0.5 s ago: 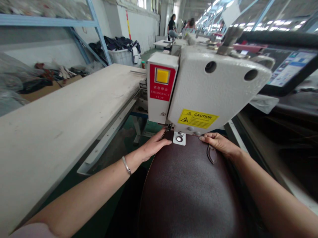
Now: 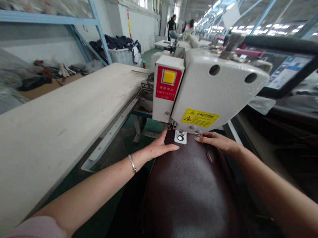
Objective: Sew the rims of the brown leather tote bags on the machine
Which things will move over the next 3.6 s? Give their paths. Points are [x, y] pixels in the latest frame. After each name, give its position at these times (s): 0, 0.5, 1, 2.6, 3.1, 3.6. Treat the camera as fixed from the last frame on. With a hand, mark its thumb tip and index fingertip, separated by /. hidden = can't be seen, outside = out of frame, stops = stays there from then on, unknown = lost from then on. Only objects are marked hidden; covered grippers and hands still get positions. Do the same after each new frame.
brown leather tote bag: [191, 187] [189, 188] [192, 186] hidden outside outside

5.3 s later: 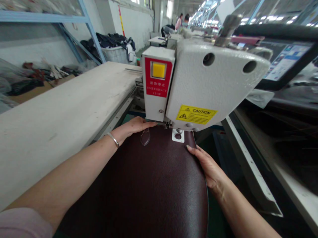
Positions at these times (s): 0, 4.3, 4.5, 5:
brown leather tote bag: [147, 185] outside outside [196, 227]
left hand: [157, 124]/[150, 128] [180, 182]/[174, 177] [172, 177]/[163, 173] [162, 159]/[161, 151]
right hand: [186, 147]/[184, 143] [161, 178]/[170, 177] [170, 187]/[175, 185] [196, 169]/[205, 174]

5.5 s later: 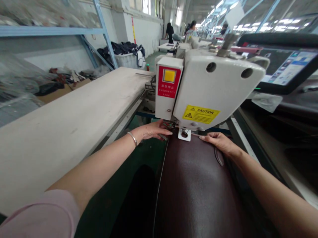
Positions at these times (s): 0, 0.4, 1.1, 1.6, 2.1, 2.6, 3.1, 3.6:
brown leather tote bag: [198, 187] [194, 183] [194, 181] [194, 180] [195, 180] [194, 181] [194, 183] [195, 188]
left hand: [173, 136]/[173, 128] [176, 138]/[174, 131] [174, 138]/[175, 131] [179, 143]/[175, 132] [180, 143]/[174, 132] [182, 139]/[174, 130] [181, 139]/[170, 131] [181, 153]/[178, 144]
right hand: [199, 136]/[210, 142] [199, 133]/[202, 137] [198, 133]/[202, 138] [199, 134]/[202, 138] [197, 135]/[197, 134] [199, 133]/[198, 129] [196, 133]/[197, 131] [205, 138]/[204, 138]

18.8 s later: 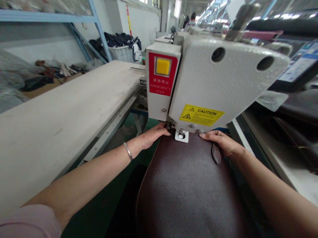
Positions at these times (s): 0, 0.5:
left hand: [170, 134]/[178, 128] [173, 141]/[174, 129]

